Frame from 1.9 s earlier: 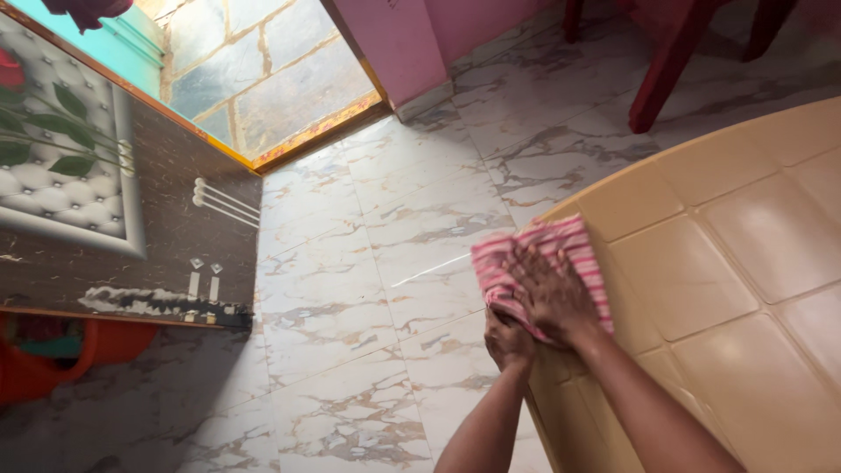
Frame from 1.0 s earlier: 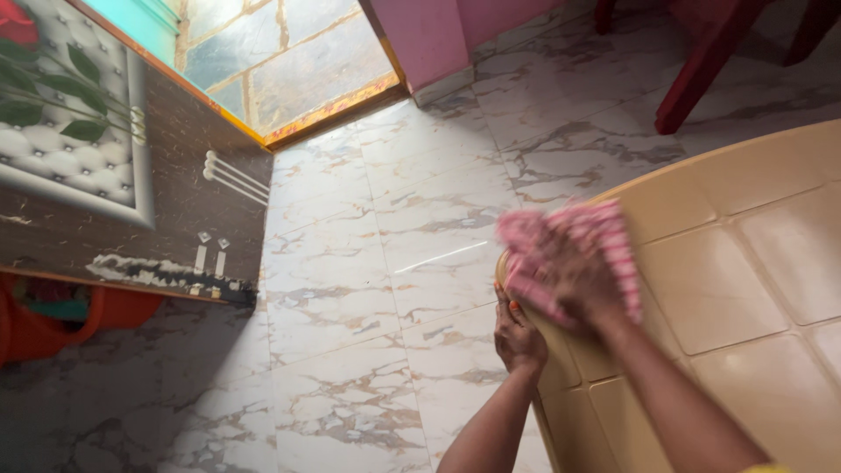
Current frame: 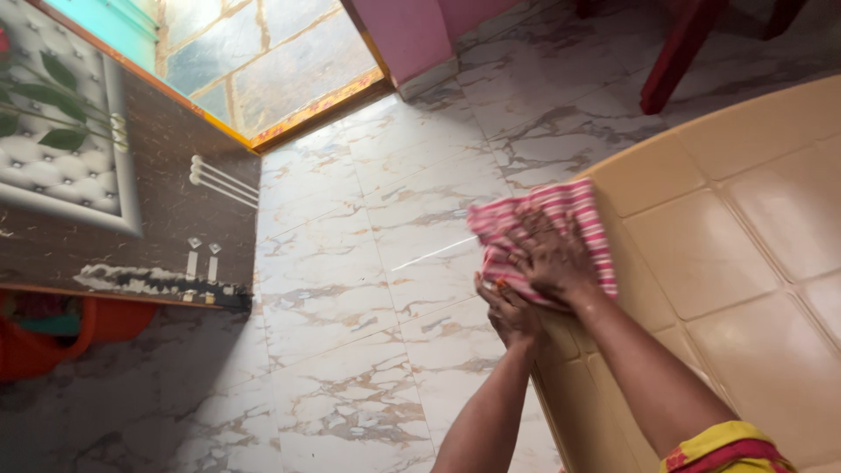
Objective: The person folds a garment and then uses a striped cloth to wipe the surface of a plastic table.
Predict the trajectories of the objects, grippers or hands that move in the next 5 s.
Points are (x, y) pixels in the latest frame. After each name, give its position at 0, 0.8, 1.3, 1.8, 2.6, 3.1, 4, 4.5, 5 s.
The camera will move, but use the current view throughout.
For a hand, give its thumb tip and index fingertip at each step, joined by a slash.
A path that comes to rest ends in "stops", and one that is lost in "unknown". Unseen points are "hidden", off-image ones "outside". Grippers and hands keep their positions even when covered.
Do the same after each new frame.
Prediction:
pink and white striped cloth: (544, 244) (568, 456) outside (735, 451) (627, 325) (717, 326) (670, 226) (651, 355) outside
left hand: (504, 281)/(483, 271) (477, 358)/(465, 352) (522, 372)/(515, 375) (527, 349)/(487, 340) (552, 367)/(505, 349) (545, 368)/(498, 350) (551, 371)/(503, 351) (541, 360)/(504, 339) (557, 356)/(505, 337)
right hand: (507, 257)/(507, 221) (533, 461)/(531, 419) outside (691, 447)/(722, 408) (567, 353)/(577, 306) (639, 323)/(655, 303) (615, 251)/(628, 222) (613, 373)/(614, 335) outside

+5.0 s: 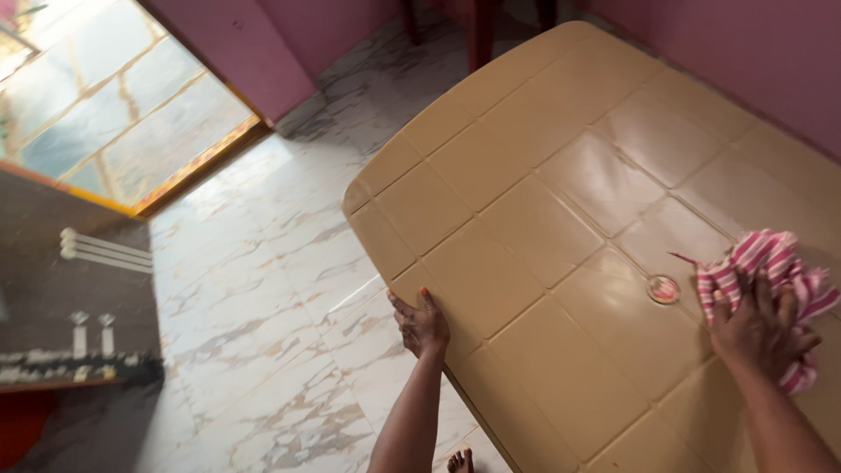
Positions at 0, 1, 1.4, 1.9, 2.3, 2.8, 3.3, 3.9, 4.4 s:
pink and white striped cloth: (766, 300) (707, 289) (723, 302) (778, 200) (587, 139) (612, 77) (739, 192) outside (804, 241)
left hand: (426, 289)/(385, 291) (470, 248)/(430, 230) (542, 203)/(511, 176) (576, 189)/(547, 155) (571, 199)/(543, 161) (577, 190)/(541, 154) (581, 183)/(550, 150) (580, 172)/(561, 135) (597, 95)/(581, 62)
right hand: (705, 297)/(730, 277) (823, 280)/(814, 270) (672, 285)/(708, 256) (726, 168)/(759, 151) (537, 146)/(538, 115) (573, 67)/(590, 42) (701, 177)/(722, 153) (789, 268)/outside (800, 211)/outside

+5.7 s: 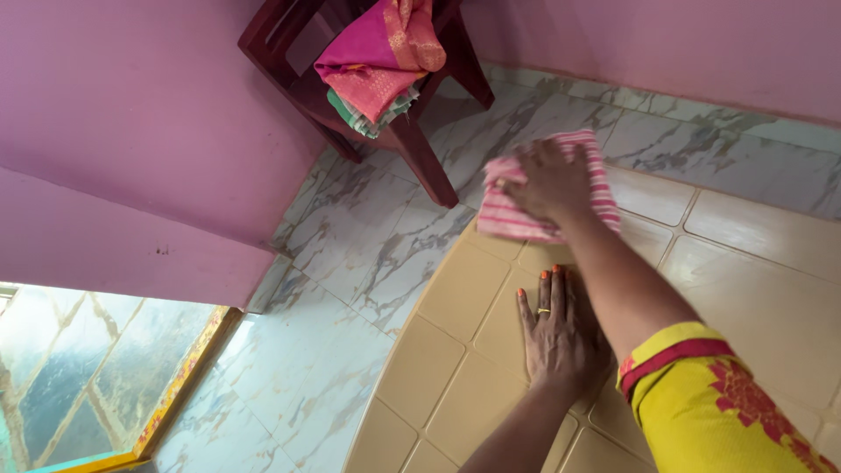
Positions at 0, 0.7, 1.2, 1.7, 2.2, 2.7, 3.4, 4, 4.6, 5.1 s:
pink and white striped cloth: (548, 188) (799, 248) outside outside outside outside outside outside outside outside
left hand: (607, 331)/(569, 271) (593, 302)/(560, 257) (586, 292)/(577, 256) (608, 303)/(575, 262) (792, 408)/(755, 347) outside outside outside outside outside
right hand: (497, 186)/(517, 151) (774, 203)/(799, 232) outside outside outside outside outside outside outside outside

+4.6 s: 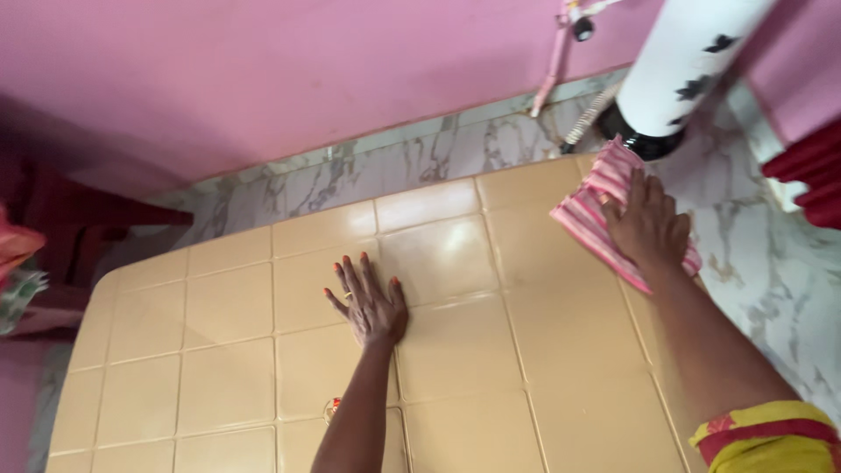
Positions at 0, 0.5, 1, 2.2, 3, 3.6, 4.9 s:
pink and white striped cloth: (622, 217) (611, 404) outside (596, 281) (614, 338) (434, 395) outside
left hand: (394, 281)/(361, 254) (404, 310)/(400, 277) (419, 436)/(429, 406) (410, 423)/(374, 387) (412, 432)/(370, 388) (409, 426)/(359, 389) (434, 438)/(407, 392)
right hand: (607, 202)/(639, 173) (559, 403)/(588, 353) outside (530, 271)/(561, 226) (569, 335)/(571, 297) (403, 421)/(380, 383) outside

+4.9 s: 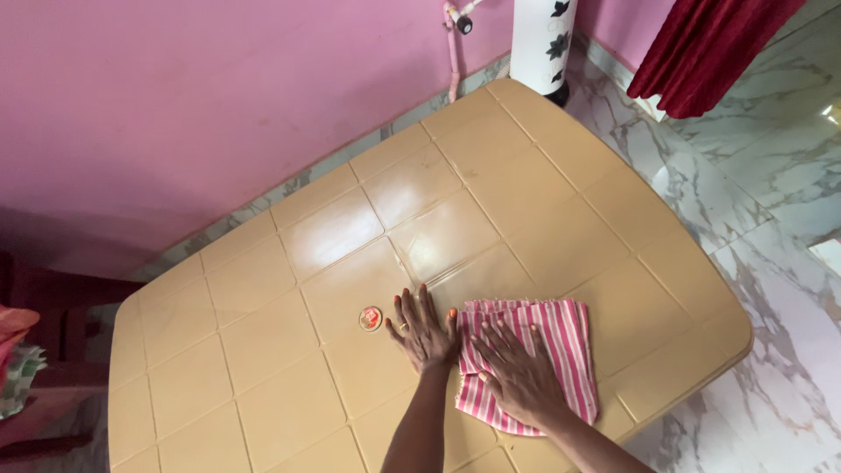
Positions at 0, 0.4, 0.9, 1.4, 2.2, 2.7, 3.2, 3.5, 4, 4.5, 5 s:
pink and white striped cloth: (527, 363) (525, 227) (604, 193) (687, 304) outside (489, 463) (561, 344) (489, 292) (397, 452) (478, 309) (336, 435)
left hand: (453, 311)/(421, 285) (434, 306)/(404, 282) (430, 300)/(399, 278) (442, 297)/(407, 276) (474, 410)/(444, 360) (320, 446)/(295, 425) (335, 445)/(299, 421) (338, 442)/(306, 415) (336, 456)/(298, 431) (341, 467)/(300, 435) (336, 467)/(289, 437)
right hand: (490, 372)/(478, 331) (481, 228)/(487, 198) (585, 163)/(615, 156) (674, 276)/(718, 270) outside/(507, 456) (519, 417)/(507, 383) (530, 345)/(552, 303) (459, 290)/(485, 252) (377, 469)/(364, 427) (452, 305)/(457, 270) (328, 454)/(300, 422)

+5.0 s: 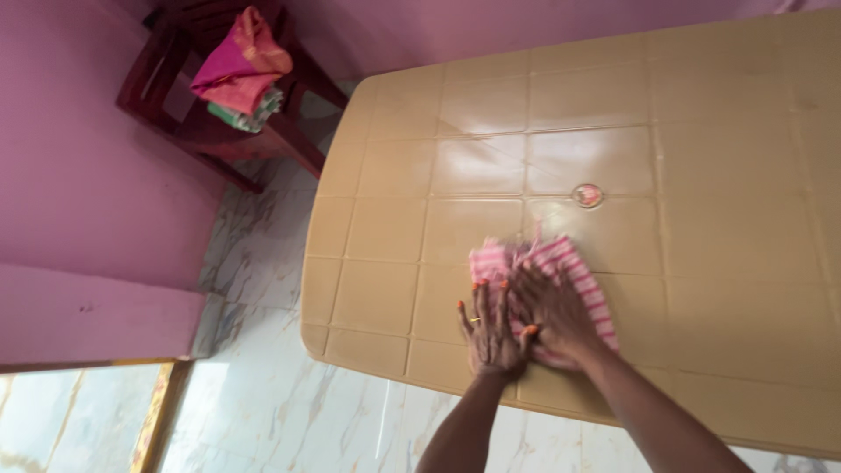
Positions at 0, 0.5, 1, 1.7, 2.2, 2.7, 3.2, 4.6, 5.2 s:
pink and white striped cloth: (541, 302) (813, 314) (793, 389) (419, 401) (489, 349) (535, 361) (461, 240) (351, 382) (490, 406)
left hand: (536, 327)/(504, 282) (532, 317)/(504, 277) (538, 325)/(511, 284) (385, 380)/(369, 344) (302, 354)/(285, 342) (305, 330)/(299, 331) (305, 340)/(309, 336) (313, 366)/(298, 353) (432, 383)/(403, 352)
right hand: (526, 313)/(511, 275) (797, 314)/(807, 274) (756, 374)/(800, 350) (401, 415)/(403, 382) (542, 352)/(537, 341) (499, 356)/(534, 324) (424, 238)/(450, 205) (329, 421)/(318, 384) (480, 432)/(455, 408)

